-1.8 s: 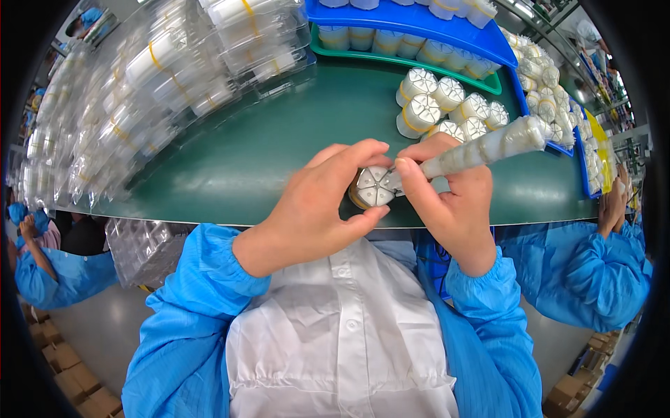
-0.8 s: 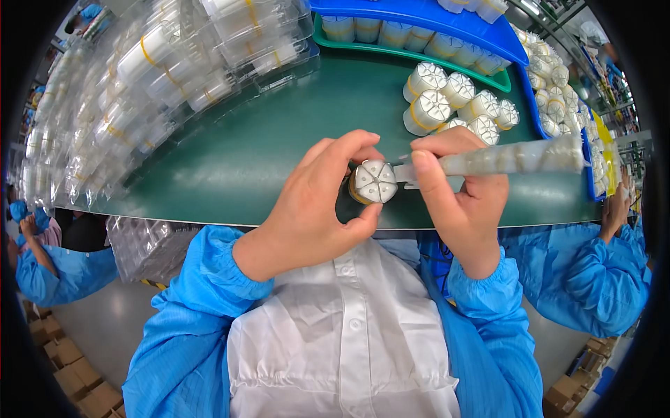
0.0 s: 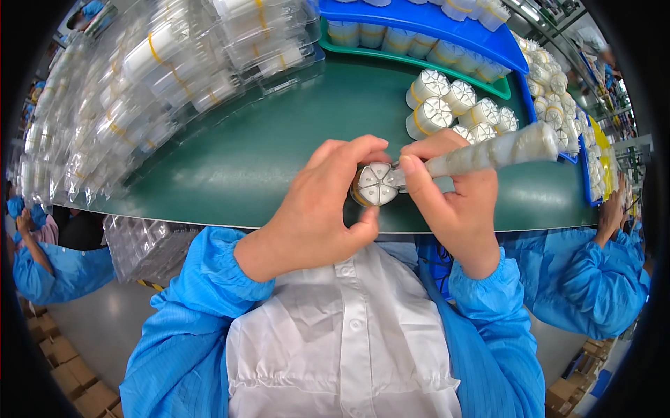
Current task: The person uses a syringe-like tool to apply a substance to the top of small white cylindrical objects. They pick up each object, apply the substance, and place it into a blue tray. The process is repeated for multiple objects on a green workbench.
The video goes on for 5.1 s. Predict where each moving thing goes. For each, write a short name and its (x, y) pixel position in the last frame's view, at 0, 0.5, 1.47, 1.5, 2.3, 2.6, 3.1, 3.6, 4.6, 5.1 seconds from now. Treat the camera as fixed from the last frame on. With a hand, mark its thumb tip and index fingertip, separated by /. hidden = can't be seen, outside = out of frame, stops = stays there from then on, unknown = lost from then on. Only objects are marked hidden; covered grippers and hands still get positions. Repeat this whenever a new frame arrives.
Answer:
tape-wrapped hand tool: (477, 157) (482, 145) (521, 220) (520, 220) (502, 178) (490, 172) (491, 170) (492, 168) (492, 159) (499, 195)
white bundle with yellow band: (376, 184) (376, 181) (303, 135) stops
white bundle with yellow band: (430, 118) (430, 118) (430, 118) (430, 118) (386, 184) (389, 186) (388, 182) (391, 184) (391, 184) (308, 206)
left hand: (365, 207)/(382, 141) (361, 203)/(377, 136) (371, 141)/(388, 89) (398, 143)/(420, 96) (388, 204)/(398, 157) (390, 206)/(398, 157) (385, 199)/(401, 147) (387, 205)/(404, 146) (386, 209)/(402, 149) (318, 218)/(320, 170)
right hand: (403, 163)/(408, 161) (407, 154)/(411, 151) (472, 200)/(477, 191) (469, 200)/(475, 191) (428, 170)/(434, 164) (415, 170)/(424, 165) (419, 170)/(425, 163) (419, 169)/(426, 162) (421, 163)/(426, 159) (436, 183)/(440, 176)

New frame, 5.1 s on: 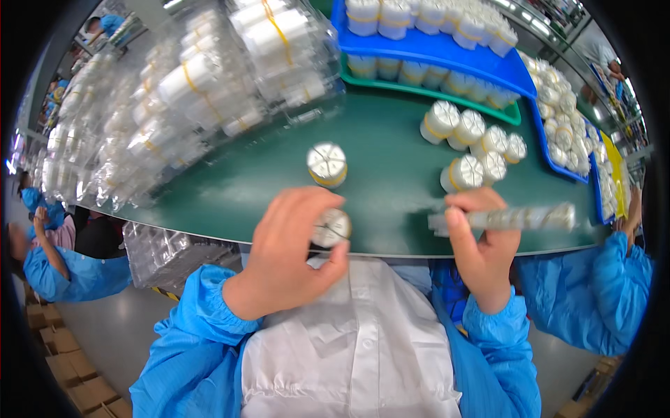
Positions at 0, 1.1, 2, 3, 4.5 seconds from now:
tape-wrapped hand tool: (505, 219) (482, 228) (557, 224) (521, 207) (523, 198)
white bundle with yellow band: (330, 229) outside hidden hidden hidden
white bundle with yellow band: (463, 175) (463, 175) (463, 175) (446, 222) (425, 203)
left hand: (338, 240)/(341, 197) outside (463, 200)/(469, 153) (443, 240)/(451, 192) (415, 219)/(434, 166)
right hand: (447, 210)/(451, 203) (430, 224)/(438, 215) (513, 199)/(514, 197) (469, 200)/(471, 201) (460, 187)/(464, 187)

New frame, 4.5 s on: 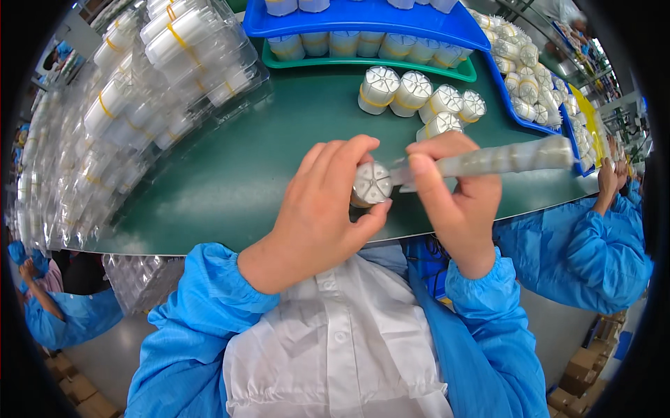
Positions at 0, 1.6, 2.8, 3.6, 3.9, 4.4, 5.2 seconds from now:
tape-wrapped hand tool: (486, 162) (453, 204) (462, 152) (440, 133) (444, 140) (437, 139) (435, 115)
white bundle with yellow band: (371, 184) (58, 173) hidden hidden hidden hidden hidden
white bundle with yellow band: (378, 89) (378, 89) (344, 191) (342, 183) (343, 182) (341, 179) (334, 176)
left hand: (366, 201)/(374, 141) (56, 191)/(41, 153) (354, 217)/(353, 147) (341, 206)/(339, 140) (340, 201)/(337, 137) (336, 197)/(336, 134) (332, 197)/(329, 132)
right hand: (407, 160)/(412, 159) (398, 204)/(398, 191) (379, 163)/(388, 158) (369, 153)/(373, 152) (370, 155)/(372, 153) (362, 156)/(366, 151) (365, 138)/(366, 136)

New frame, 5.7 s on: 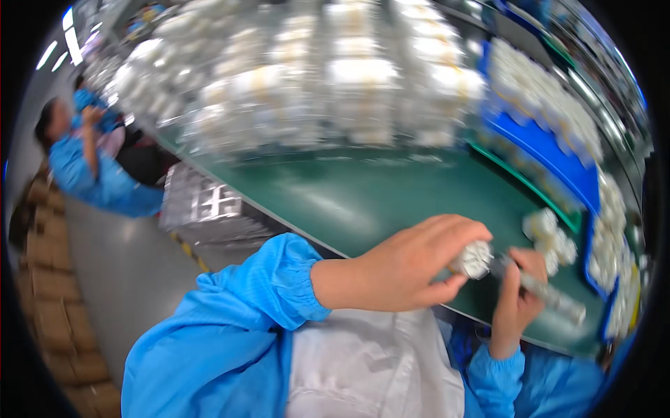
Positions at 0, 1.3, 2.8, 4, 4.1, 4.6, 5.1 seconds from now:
tape-wrapped hand tool: (540, 289) (594, 304) (509, 262) (493, 224) (496, 225) (517, 234) (550, 219)
white bundle with yellow band: (540, 224) (540, 224) (477, 231) (486, 220) (486, 221) (476, 223) (467, 214)
left hand: (452, 274)/(484, 232) (522, 269)/(566, 212) (467, 241)/(492, 219) (481, 232)/(499, 214) (481, 233)/(498, 215) (464, 246)/(488, 213) (462, 245)/(475, 200)
right hand: (513, 264)/(513, 256) (588, 285)/(579, 271) (483, 263)/(487, 254) (476, 239)/(486, 239) (476, 240)/(486, 240) (479, 246)/(491, 240) (502, 206)/(505, 207)

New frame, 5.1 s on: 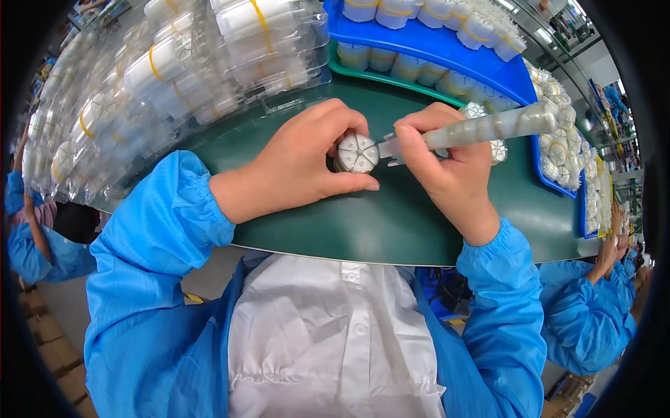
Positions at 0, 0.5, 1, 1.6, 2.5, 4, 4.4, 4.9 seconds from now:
tape-wrapped hand tool: (471, 132) (459, 136) (458, 122) (463, 123) (481, 134) (505, 119) (498, 128) (503, 130)
white bundle with yellow band: (356, 154) (362, 156) (362, 154) (364, 151) (364, 151) (322, 112) stops
left hand: (367, 189)/(364, 134) (373, 183)/(371, 134) (362, 178)/(378, 121) (366, 174)/(382, 122) (366, 177)/(378, 117) (407, 163)/(416, 102) (417, 171)/(423, 121) (408, 166)/(428, 118)
right hand: (395, 132)/(401, 132) (386, 140)/(393, 140) (395, 130)/(400, 135) (396, 129)/(399, 134) (399, 134)/(405, 136) (450, 112)/(449, 120) (439, 124)/(442, 130) (445, 125)/(447, 129)

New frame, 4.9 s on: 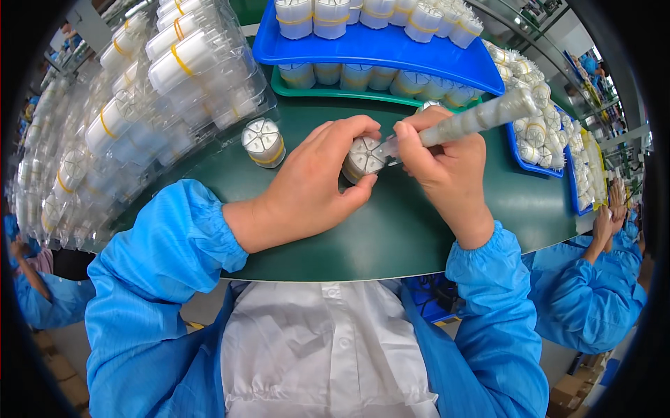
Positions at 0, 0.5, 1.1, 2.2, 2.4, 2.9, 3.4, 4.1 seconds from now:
tape-wrapped hand tool: (461, 124) (472, 127) (462, 129) (459, 144) (419, 151) (423, 154) (418, 156) (416, 190)
white bundle with yellow band: (263, 142) (263, 142) (263, 142) (263, 142) (263, 142) (263, 151) (82, 64) hidden
white bundle with yellow band: (364, 158) (366, 155) (365, 158) (335, 214) (242, 181) (127, 120) (71, 88) hidden
left hand: (366, 179)/(377, 127) (367, 175)/(376, 127) (366, 181)/(376, 127) (336, 224)/(345, 174) (259, 195)/(249, 136) (269, 170)/(248, 120) (78, 48)/(71, 51) (116, 79)/(134, 72)
right hand: (395, 131)/(400, 134) (402, 128)/(407, 135) (396, 131)/(401, 136) (392, 144)/(399, 150) (365, 160)/(375, 162) (373, 157)/(379, 162) (373, 159)/(380, 163) (367, 177)/(379, 178)

